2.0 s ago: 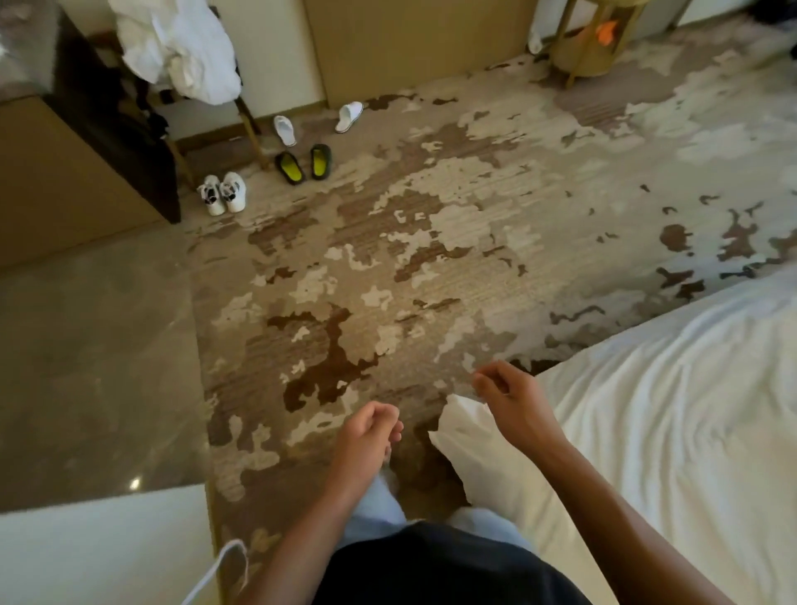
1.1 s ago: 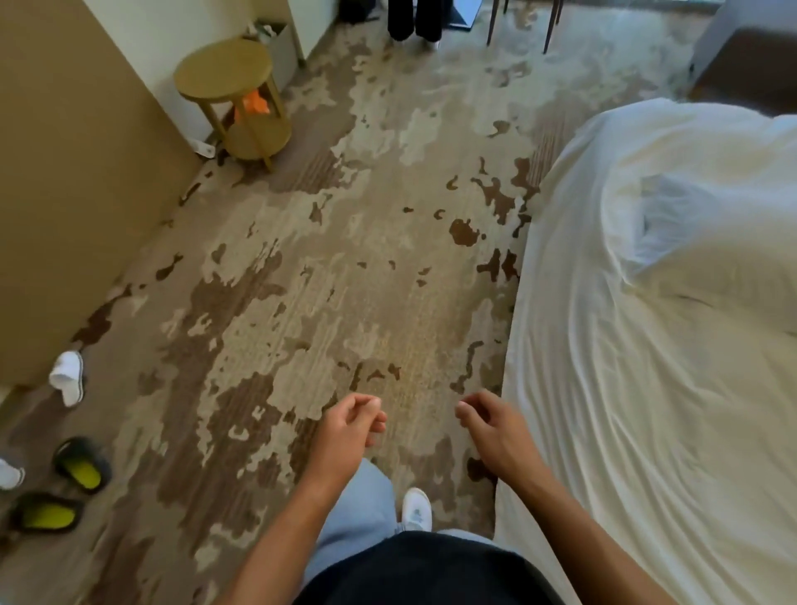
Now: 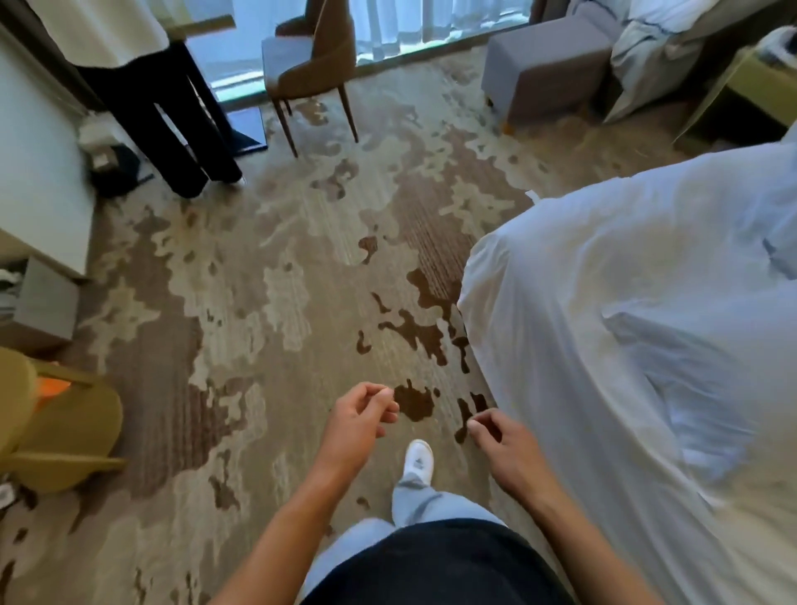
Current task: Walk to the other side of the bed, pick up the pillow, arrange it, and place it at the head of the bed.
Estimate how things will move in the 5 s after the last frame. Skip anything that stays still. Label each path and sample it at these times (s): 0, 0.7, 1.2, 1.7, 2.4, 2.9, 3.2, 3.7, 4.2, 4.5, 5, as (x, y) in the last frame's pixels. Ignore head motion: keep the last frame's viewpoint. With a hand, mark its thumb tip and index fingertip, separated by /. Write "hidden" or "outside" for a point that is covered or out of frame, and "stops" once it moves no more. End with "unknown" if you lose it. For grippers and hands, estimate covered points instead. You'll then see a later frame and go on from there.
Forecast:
large white pillow: (785, 247) (785, 247) (785, 247) (785, 247) (785, 247) (785, 247) (785, 247) outside outside outside outside
left hand: (386, 393)/(397, 398) (419, 142)/(423, 148) (523, 56)/(523, 62) (602, 25)/(601, 31) (795, 19)/(787, 26) outside outside outside outside outside outside
right hand: (470, 425)/(465, 430) (459, 154)/(454, 160) (541, 102)/(535, 102) (646, 27)/(640, 33) (766, 62)/(763, 59) outside outside outside outside outside outside

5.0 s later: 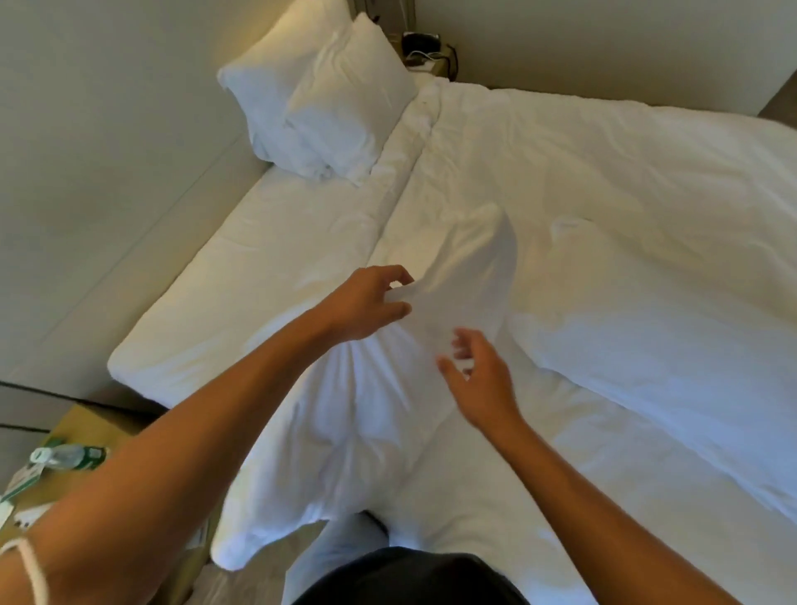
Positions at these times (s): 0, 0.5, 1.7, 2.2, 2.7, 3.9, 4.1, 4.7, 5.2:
large white pillow: (374, 380) (387, 394) (370, 392) (345, 337) (370, 372) (351, 349) (352, 349) (315, 309) (236, 310)
left hand: (405, 306)/(411, 290) (376, 359)/(373, 346) (284, 337)/(282, 365) (187, 258)/(195, 281) (249, 314)/(237, 333) (236, 311)/(225, 329) (221, 298)/(222, 311) (122, 221)/(139, 236) (21, 245)/(40, 261)
right hand: (436, 360)/(454, 332) (432, 292)/(432, 284) (428, 242)/(433, 258) (386, 225)/(396, 240) (447, 312)/(463, 317) (432, 255)/(435, 261) (424, 268)/(437, 270) (403, 189)/(398, 201) (293, 195)/(297, 213)

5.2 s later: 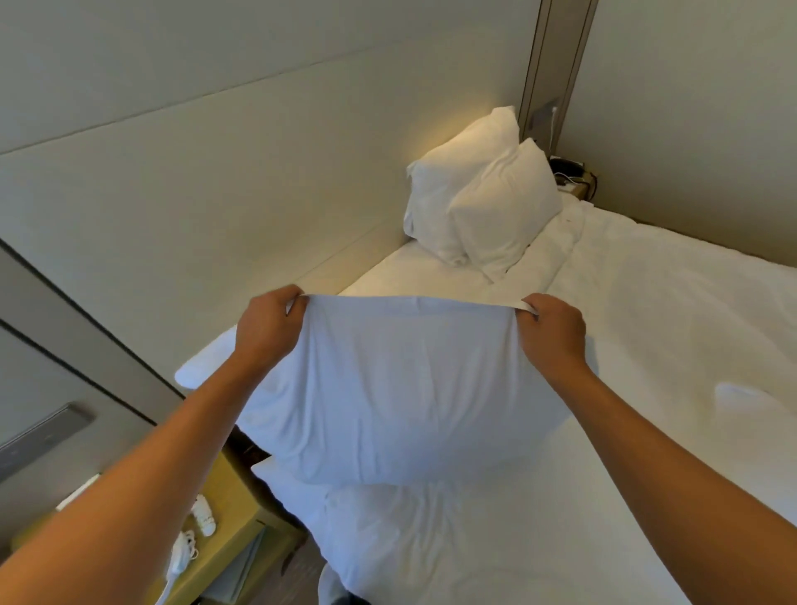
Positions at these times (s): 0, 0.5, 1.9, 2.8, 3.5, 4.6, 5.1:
large white pillow: (401, 384) (357, 374) (380, 359) (324, 272) (346, 281) (320, 245) (318, 247)
left hand: (299, 295)/(303, 311) (303, 324)/(306, 331) (297, 306)/(291, 316) (240, 220)/(244, 234) (283, 257)/(285, 266) (313, 265)/(307, 246) (308, 281)/(308, 254)
right hand: (527, 309)/(525, 325) (462, 329)/(461, 333) (454, 303)/(453, 309) (402, 189)/(401, 196) (408, 214)/(410, 221) (358, 259)/(371, 243) (333, 263)/(359, 245)

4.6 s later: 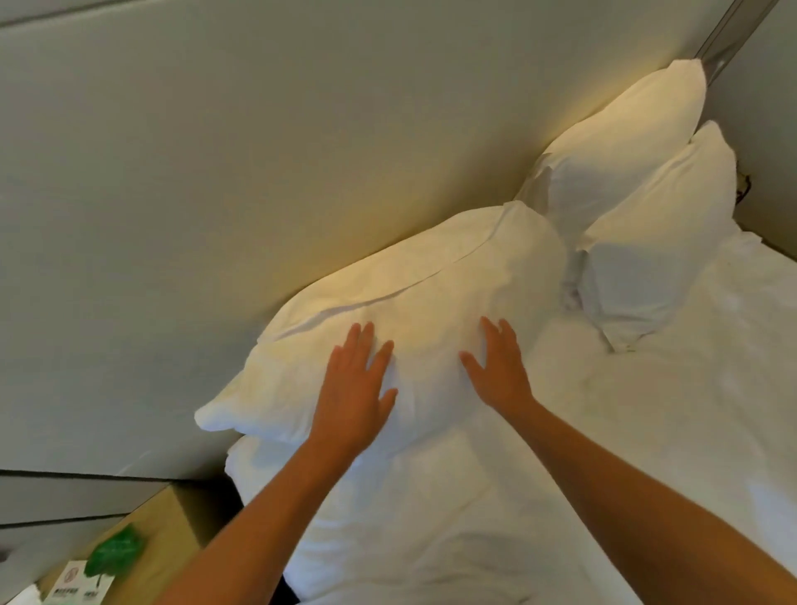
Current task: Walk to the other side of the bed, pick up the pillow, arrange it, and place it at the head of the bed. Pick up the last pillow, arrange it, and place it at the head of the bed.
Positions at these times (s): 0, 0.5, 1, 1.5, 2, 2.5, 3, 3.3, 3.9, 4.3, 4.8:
large white pillow: (405, 324) (410, 314) (411, 322) (390, 289) stops
left hand: (396, 386)/(387, 340) (373, 379)/(380, 332) (384, 385)/(382, 337) (546, 520)/(537, 476) outside outside outside outside outside outside outside
right hand: (463, 353)/(486, 320) (412, 337)/(456, 304) (426, 350)/(454, 320) (615, 588)/(626, 562) outside outside outside outside outside outside outside

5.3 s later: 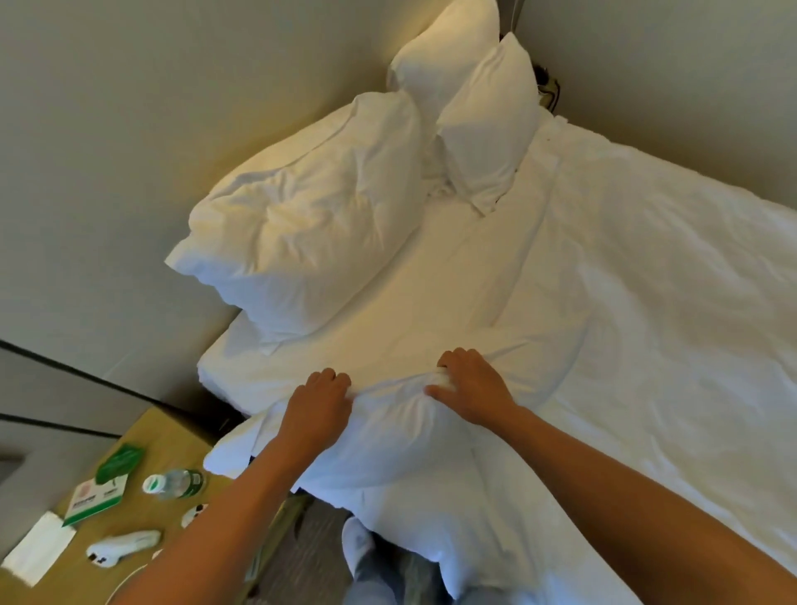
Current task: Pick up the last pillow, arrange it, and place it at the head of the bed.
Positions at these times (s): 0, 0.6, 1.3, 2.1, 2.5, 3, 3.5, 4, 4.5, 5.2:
smaller white pillow: (405, 412) (411, 394) (417, 385) (408, 353) (414, 284) (417, 274) (413, 253) (412, 265) (396, 254) (384, 270)
left hand: (348, 393)/(346, 385) (364, 372)/(360, 360) (349, 342)/(342, 348) (318, 313)/(322, 322) (337, 285)/(339, 290) (352, 249)/(357, 261) (363, 258)/(367, 267) (351, 250)/(355, 259) (331, 231)/(335, 243) (384, 296)/(399, 268)
right hand: (429, 388)/(443, 372) (469, 342)/(468, 314) (488, 311)/(490, 323) (484, 257)/(479, 265) (484, 199)/(478, 207) (474, 164)/(470, 174) (463, 178)/(464, 192) (450, 182)/(449, 193) (412, 180)/(411, 177) (418, 251)/(450, 259)

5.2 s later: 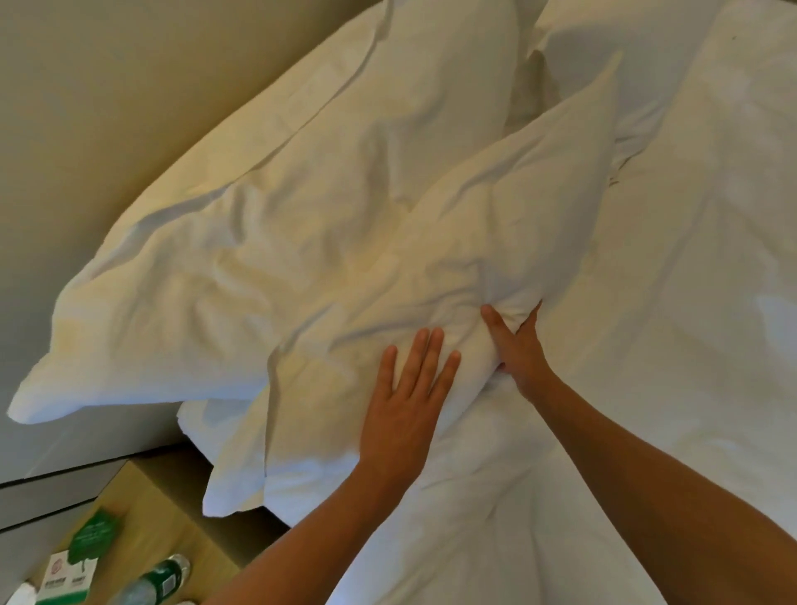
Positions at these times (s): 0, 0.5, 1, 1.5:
smaller white pillow: (423, 306) (390, 236) (393, 250) (383, 257)
left hand: (415, 399)/(446, 349) (374, 312)/(392, 252) (356, 355)/(341, 278) (345, 371)/(328, 293)
right hand: (483, 305)/(536, 295) (421, 218)/(483, 222) (383, 247)/(446, 182) (389, 245)/(440, 200)

